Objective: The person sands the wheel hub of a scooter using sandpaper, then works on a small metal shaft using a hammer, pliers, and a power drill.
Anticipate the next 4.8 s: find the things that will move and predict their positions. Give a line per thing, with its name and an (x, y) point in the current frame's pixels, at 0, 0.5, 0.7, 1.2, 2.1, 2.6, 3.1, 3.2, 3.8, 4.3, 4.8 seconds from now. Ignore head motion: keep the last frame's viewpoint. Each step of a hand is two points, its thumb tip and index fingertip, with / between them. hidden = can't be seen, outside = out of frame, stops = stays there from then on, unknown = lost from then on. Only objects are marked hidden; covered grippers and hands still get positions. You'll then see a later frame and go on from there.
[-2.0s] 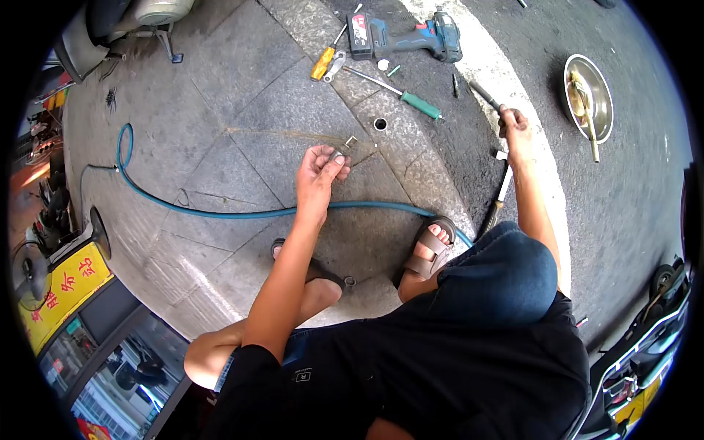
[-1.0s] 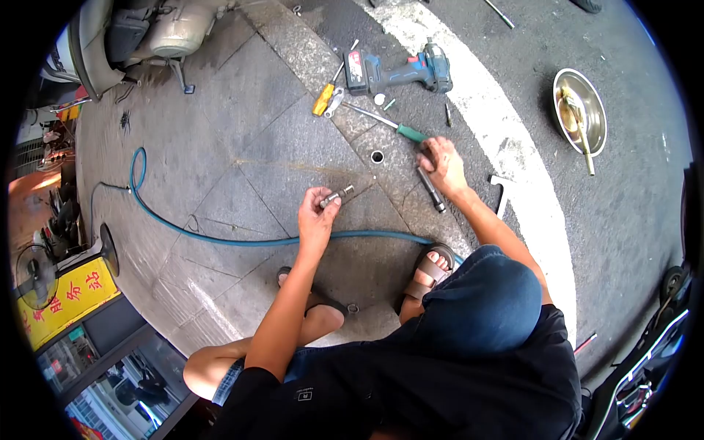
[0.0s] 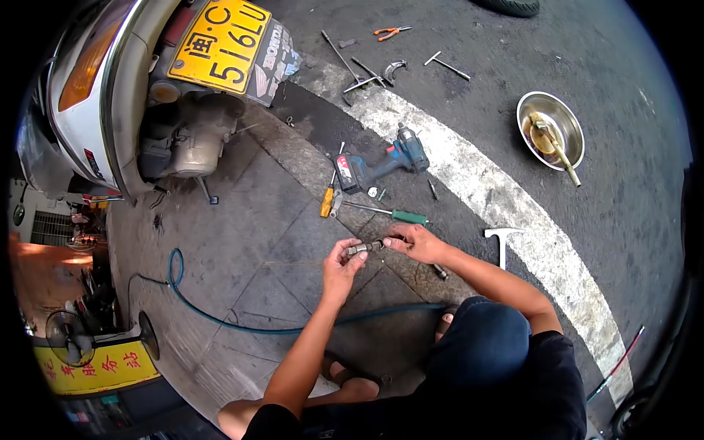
small metal shaft: (363, 249) (420, 141) (424, 122) (445, 119) (426, 143) (426, 143) (427, 142) (434, 143) (393, 187) (361, 241) (371, 250)
orange-handled pliers: (391, 32) (391, 32) (391, 32) (391, 32) (396, 38) (400, 122) (346, 215) (321, 225) (371, 216) (358, 250) (372, 250)
left hand: (364, 251)/(359, 243) (425, 139)/(417, 133) (432, 123)/(422, 116) (447, 110)/(441, 104) (398, 46)/(391, 46) (392, 141)/(402, 138) (349, 240)/(349, 233) (329, 251)/(329, 244) (346, 271)/(374, 212) (346, 288)/(356, 271) (364, 277)/(366, 259)
right hand: (388, 238)/(391, 234) (431, 149)/(434, 143) (439, 137)/(436, 119) (445, 123)/(446, 112) (445, 123)/(443, 111) (442, 123)/(441, 113) (420, 138)/(430, 131) (428, 137)/(437, 132) (397, 150)/(408, 152) (360, 217)/(370, 211) (372, 237)/(380, 230)

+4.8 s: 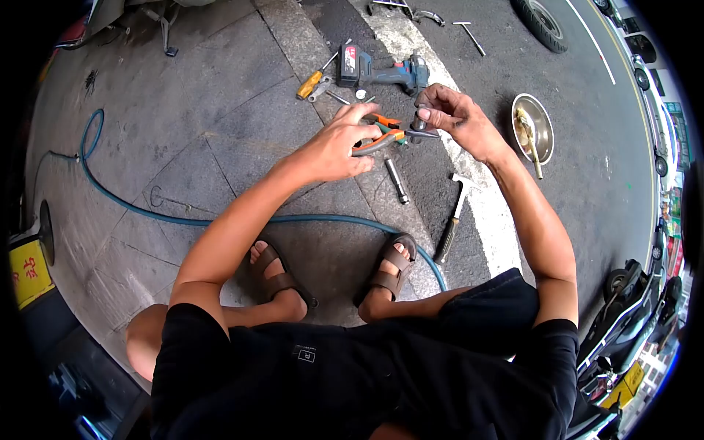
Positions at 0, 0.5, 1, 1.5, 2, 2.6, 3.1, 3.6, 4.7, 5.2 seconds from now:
small metal shaft: (418, 123) (362, 126) (358, 140) (357, 143) (358, 143) (357, 143) (359, 142) (356, 143) (355, 132) (350, 130)
orange-handled pliers: (391, 133) (342, 137) (336, 146) (345, 147) (346, 147) (337, 153) (341, 154) (337, 155) (367, 124) (436, 104)
claw hammer: (455, 212) (455, 212) (455, 212) (455, 212) (458, 205) (399, 157) (399, 157) (395, 147) (412, 135) (411, 130)
left hand: (369, 160)/(377, 140) (332, 161)/(338, 136) (334, 167)/(336, 137) (335, 168)/(343, 136) (334, 168)/(341, 136) (334, 169)/(341, 138) (333, 165)/(340, 134) (333, 167)/(340, 136) (338, 156)/(329, 147) (340, 144)/(332, 137)
right hand: (418, 113)/(421, 112) (364, 130)/(364, 119) (363, 141)/(357, 132) (419, 149)/(426, 147) (448, 232)/(456, 230) (416, 195)/(424, 179) (418, 194)/(424, 176) (415, 190)/(423, 174) (423, 185)/(432, 172) (427, 180)/(436, 168)

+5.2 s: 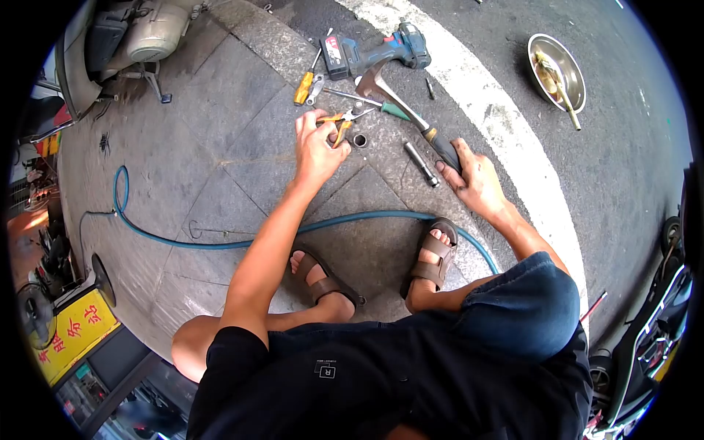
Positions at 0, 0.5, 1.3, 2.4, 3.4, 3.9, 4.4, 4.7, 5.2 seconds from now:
small metal shaft: (354, 125) (351, 124) (349, 126) (348, 110) (360, 94) stops
orange-handled pliers: (343, 121) (334, 140) (358, 156) stops
claw hammer: (409, 113) (451, 129) (463, 142) (468, 149) stops
left hand: (343, 144)/(330, 141) (339, 149)/(320, 128) (343, 138)/(334, 126) (344, 115)/(336, 106) (332, 164)/(324, 164) (241, 131)/(237, 131) (271, 100)/(264, 94) (249, 91)/(243, 92) (298, 130)/(292, 112)
right hand: (441, 165)/(449, 149) (453, 169)/(462, 178) (471, 167)/(477, 160) (427, 165)/(425, 169) (449, 146)/(457, 136) (461, 153)/(466, 149) (506, 210)/(522, 188) (492, 234)/(519, 198) (500, 224)/(511, 203)

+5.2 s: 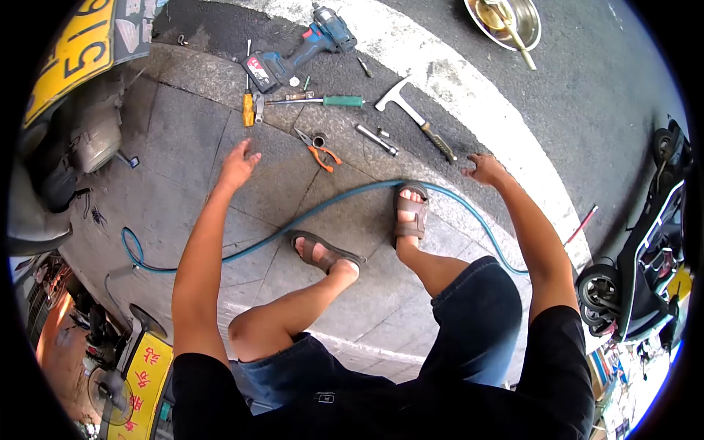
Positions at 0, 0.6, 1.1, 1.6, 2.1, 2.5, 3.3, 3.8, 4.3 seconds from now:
left hand: (258, 155)/(247, 138) (239, 393)/(240, 385) unknown
right hand: (462, 177)/(471, 152) (526, 397)/(519, 392) (654, 307)/(647, 305) unknown

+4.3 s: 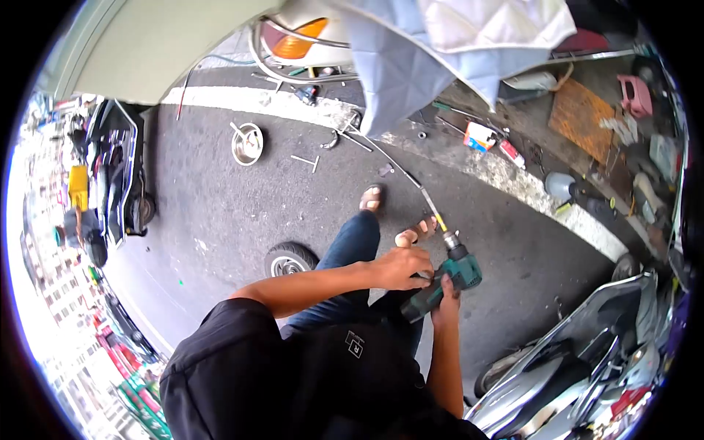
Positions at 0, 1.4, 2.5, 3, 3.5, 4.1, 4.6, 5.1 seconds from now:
green cordless drill: (453, 275) (202, 124) (196, 63) (221, 63) (239, 42) (251, 41) (251, 45) (263, 53)
left hand: (421, 287)/(430, 265) (185, 133)/(187, 124) (194, 58)/(201, 51) (184, 64)/(189, 61) (235, 36)/(241, 36) (245, 37)/(255, 35) (248, 42)/(256, 38) (268, 45)/(275, 45)
right hand: (449, 274)/(442, 268) (184, 131)/(193, 127) (188, 58)/(189, 61) (217, 55)/(221, 57) (230, 40)/(236, 40) (239, 41)/(247, 41) (240, 45)/(249, 44) (255, 46)/(257, 46)

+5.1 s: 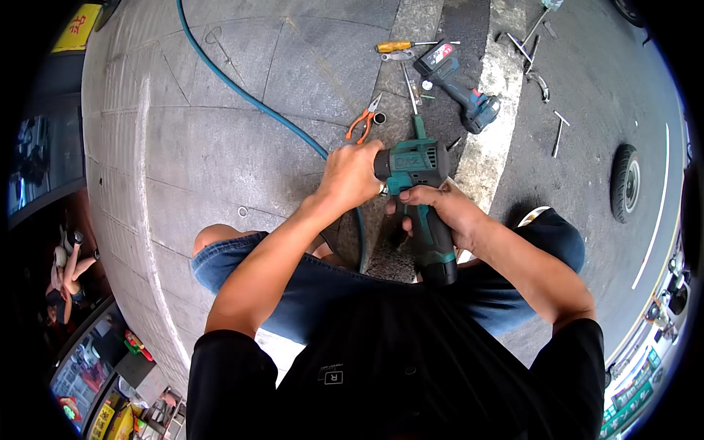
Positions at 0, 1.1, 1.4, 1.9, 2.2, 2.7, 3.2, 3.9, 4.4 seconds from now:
green cordless drill: (418, 176) (415, 180) (416, 176) (420, 170) (415, 179) (405, 165) (434, 147) (526, 151) (496, 184)
short metal bushing: hidden hidden hidden hidden hidden hidden (361, 135) (310, 118) (335, 140)
left hand: (371, 176)/(377, 150) (389, 205)/(394, 173) (384, 182)/(384, 156) (377, 179)/(377, 154) (376, 191)/(375, 169) (364, 173)/(367, 144) (369, 144)/(368, 115) (327, 118)/(325, 110) (349, 144)/(345, 139)
right hand: (403, 194)/(395, 194) (416, 205)/(412, 183) (401, 200)/(396, 193) (409, 195)/(401, 188) (406, 205)/(399, 195) (393, 184)/(393, 182) (426, 163)/(426, 162) (527, 155)/(524, 157) (500, 184)/(489, 190)

